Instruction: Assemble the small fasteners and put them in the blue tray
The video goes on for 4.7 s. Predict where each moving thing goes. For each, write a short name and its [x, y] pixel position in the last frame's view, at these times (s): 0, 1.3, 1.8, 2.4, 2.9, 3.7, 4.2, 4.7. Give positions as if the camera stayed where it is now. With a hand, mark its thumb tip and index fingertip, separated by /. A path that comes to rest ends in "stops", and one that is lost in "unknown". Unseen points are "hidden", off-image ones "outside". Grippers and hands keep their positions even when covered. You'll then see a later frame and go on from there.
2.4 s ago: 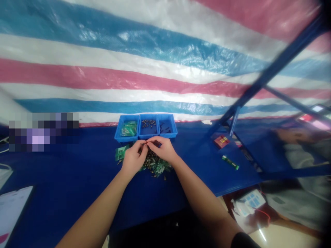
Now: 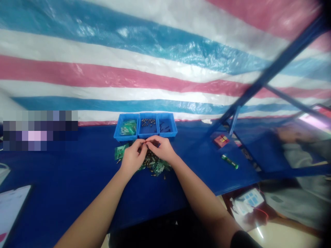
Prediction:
left hand: [146, 145]/[147, 144] [146, 145]/[147, 144] [146, 145]/[147, 145] [146, 145]/[147, 145] [146, 145]/[147, 144] [146, 144]/[146, 145] [143, 143]/[144, 150] [144, 143]/[144, 143]

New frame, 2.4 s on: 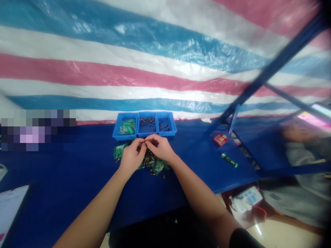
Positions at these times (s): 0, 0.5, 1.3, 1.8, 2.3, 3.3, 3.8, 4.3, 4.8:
left hand: [146, 144]/[146, 144] [145, 144]/[146, 144] [145, 143]/[146, 144] [142, 142]/[143, 150] [143, 143]/[143, 142] [142, 143]/[143, 147] stops

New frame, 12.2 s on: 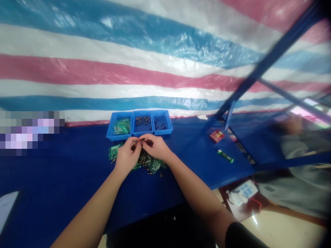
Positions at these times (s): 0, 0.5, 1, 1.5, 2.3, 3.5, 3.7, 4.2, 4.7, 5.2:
left hand: [141, 143]/[140, 142] [141, 144]/[140, 142] [139, 142]/[140, 141] [138, 142]/[137, 150] [137, 142]/[138, 147] [138, 142]/[136, 151] [139, 142]/[138, 149] stops

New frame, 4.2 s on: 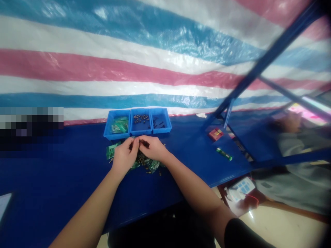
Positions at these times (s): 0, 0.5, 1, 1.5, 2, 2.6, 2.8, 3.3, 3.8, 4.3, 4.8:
left hand: [138, 141]/[137, 147] [139, 142]/[138, 146] [139, 142]/[138, 146] [140, 142]/[139, 146] [141, 143]/[140, 147] [141, 143]/[140, 146] [141, 142]/[140, 144] [138, 141]/[137, 140] [138, 141]/[137, 139] [136, 141]/[138, 141] [133, 140]/[135, 148]
right hand: [140, 145]/[134, 142] [141, 144]/[134, 141] [140, 145]/[134, 142] [141, 145]/[134, 143] [141, 145]/[135, 143] [141, 144]/[134, 142] [142, 142]/[135, 140] [141, 141]/[136, 137] [141, 142]/[137, 136] [139, 143]/[135, 136] [138, 143]/[133, 138]

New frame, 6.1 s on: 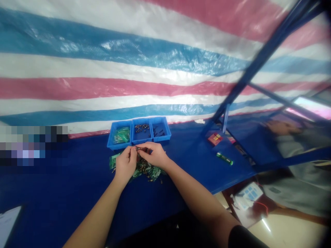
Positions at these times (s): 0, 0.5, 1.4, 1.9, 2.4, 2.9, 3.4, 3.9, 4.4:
small black metal fastener: [138, 149] [144, 142] hidden hidden hidden hidden hidden hidden hidden
left hand: [136, 149]/[138, 155] [137, 150]/[139, 153] [139, 151]/[141, 153] [139, 151]/[141, 154] [140, 152]/[141, 154] [140, 152]/[141, 154] [140, 154]/[141, 155] stops
right hand: [139, 152]/[136, 147] [145, 144]/[144, 141] [156, 140]/[154, 140] [164, 134]/[161, 132] [151, 153]/[149, 150] [148, 150]/[148, 149] [149, 150]/[147, 148] [162, 137]/[161, 139] [171, 131]/[169, 130]

